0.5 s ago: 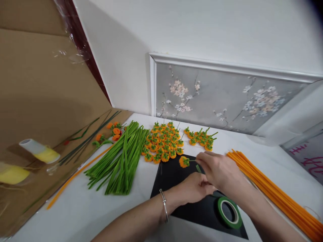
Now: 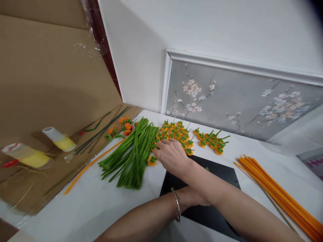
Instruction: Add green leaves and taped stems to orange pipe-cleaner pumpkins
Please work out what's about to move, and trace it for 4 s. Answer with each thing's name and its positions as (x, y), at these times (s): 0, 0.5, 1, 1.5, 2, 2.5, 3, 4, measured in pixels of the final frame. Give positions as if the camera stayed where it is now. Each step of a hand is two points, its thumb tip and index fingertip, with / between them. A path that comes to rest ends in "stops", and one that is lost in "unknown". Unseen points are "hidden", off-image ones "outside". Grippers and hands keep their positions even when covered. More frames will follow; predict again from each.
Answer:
green floral tape roll: (240, 219) (240, 219) (242, 211) (243, 207) (242, 212) stops
right hand: (160, 154)/(160, 158) (174, 146)/(170, 144) (242, 183)/(236, 182) (235, 183)/(233, 184) (243, 180)/(241, 181) (218, 145)/(211, 145) (203, 128)/(202, 124) (205, 131)/(205, 131)

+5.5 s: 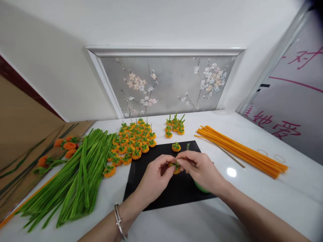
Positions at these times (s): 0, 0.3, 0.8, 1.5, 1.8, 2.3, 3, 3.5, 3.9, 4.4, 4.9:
orange pipe-cleaner pumpkin: (177, 169) (177, 169) (177, 172) (175, 165) (173, 164) (169, 162) (170, 165) (170, 167) (177, 173) stops
green floral tape roll: (201, 186) (201, 186) (203, 185) (205, 183) (202, 181) (200, 180) stops
left hand: (176, 167)/(180, 164) (175, 166)/(178, 163) (175, 167)/(179, 168) (176, 167)/(176, 157) (172, 165)/(175, 161) (169, 157)/(170, 156) (168, 160)/(170, 157) (170, 162)/(175, 158) (176, 168)/(174, 159) (177, 169)/(177, 163) (178, 168)/(178, 168)
right hand: (180, 161)/(175, 165) (181, 161)/(178, 166) (182, 160)/(178, 161) (188, 158)/(188, 160) (186, 154)/(190, 155) (186, 157)/(185, 155) (189, 157)/(183, 155) (183, 162)/(179, 152) (184, 158)/(183, 160) (184, 163)/(181, 169) (184, 165)/(182, 170)

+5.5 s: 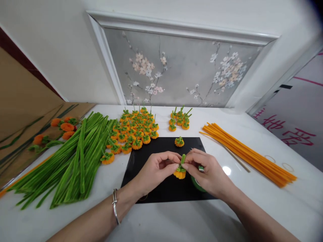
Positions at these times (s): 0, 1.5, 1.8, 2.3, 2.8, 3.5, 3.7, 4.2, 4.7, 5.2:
orange pipe-cleaner pumpkin: (180, 173) (179, 172) (178, 169) (175, 163) (181, 160) (180, 163) (179, 160) (178, 162) (175, 162) (178, 162)
left hand: (181, 166)/(182, 167) (178, 165)/(183, 168) (175, 163)/(181, 166) (174, 161)/(179, 166) (178, 166)/(189, 160) (178, 157)/(181, 151) (184, 165)/(184, 156) (183, 169)/(185, 157) (178, 164)/(183, 167) (176, 161)/(183, 163)
right hand: (185, 163)/(187, 171) (185, 165)/(184, 174) (184, 165)/(180, 168) (180, 165)/(172, 165) (184, 160)/(181, 167) (188, 162)/(183, 164) (188, 162)/(184, 165) (186, 164)/(186, 168) (183, 164)/(184, 169) (182, 162)/(178, 164)

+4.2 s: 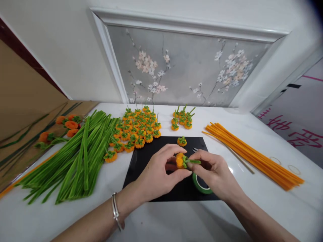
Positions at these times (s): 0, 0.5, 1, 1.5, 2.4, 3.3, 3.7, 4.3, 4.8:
orange pipe-cleaner pumpkin: (181, 161) (178, 162) (181, 161) (181, 158) (179, 169) (176, 159) (178, 159) stops
left hand: (186, 168)/(189, 156) (181, 164)/(186, 166) (179, 161)/(186, 162) (182, 153)/(184, 146) (184, 160)/(187, 159) (179, 159)/(186, 157) (178, 159)/(185, 159) (178, 149)/(184, 151) (186, 166)/(185, 155)
right hand: (189, 164)/(189, 168) (186, 163)/(187, 169) (185, 162)/(181, 163) (189, 157)/(188, 162) (187, 163)/(182, 166) (186, 160)/(183, 163) (185, 162)/(182, 163) (190, 158)/(187, 161) (189, 156)/(188, 161)

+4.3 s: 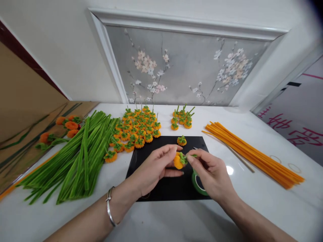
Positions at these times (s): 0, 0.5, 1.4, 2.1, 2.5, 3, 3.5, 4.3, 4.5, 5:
orange pipe-cleaner pumpkin: (180, 161) (179, 158) (179, 159) (175, 176) (176, 174) (176, 170) (177, 177) (175, 178) (176, 174) (175, 170)
left hand: (178, 149)/(184, 150) (186, 165)/(185, 155) (186, 166)/(185, 157) (183, 168)/(186, 164) (183, 169)/(185, 171) (183, 164)/(185, 169) (182, 171)/(183, 177) (183, 170)/(179, 175) (181, 165)/(181, 173) (177, 160)/(179, 170)
right hand: (190, 157)/(187, 161) (189, 155)/(188, 160) (189, 157)/(187, 159) (186, 166)/(180, 171) (184, 163)/(182, 158) (187, 163)/(184, 154) (187, 160)/(189, 171) (182, 166)/(184, 163) (183, 165)/(184, 160) (188, 157)/(186, 154)

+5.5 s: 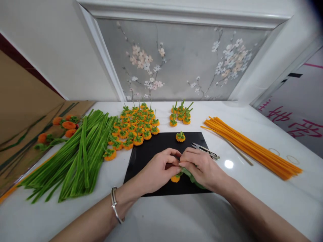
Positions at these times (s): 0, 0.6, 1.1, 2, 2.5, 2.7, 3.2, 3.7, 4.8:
orange pipe-cleaner pumpkin: (175, 177) (174, 173) (171, 172) (171, 180) (173, 181) (173, 180) (174, 178) (178, 177) (171, 168)
left hand: (182, 167)/(181, 177) (178, 163)/(175, 170) (176, 163)/(173, 168) (179, 174)/(176, 177) (183, 173)/(176, 173) (179, 171)/(175, 174) (181, 167)/(177, 171) (179, 161)/(184, 163) (178, 167)/(181, 173)
right hand: (182, 161)/(186, 172) (180, 163)/(182, 165) (186, 151)/(181, 157) (181, 164)/(183, 174) (180, 166)/(181, 168) (181, 169)/(182, 173) (181, 161)/(182, 170) (184, 161)/(190, 174) (182, 165)/(187, 170)

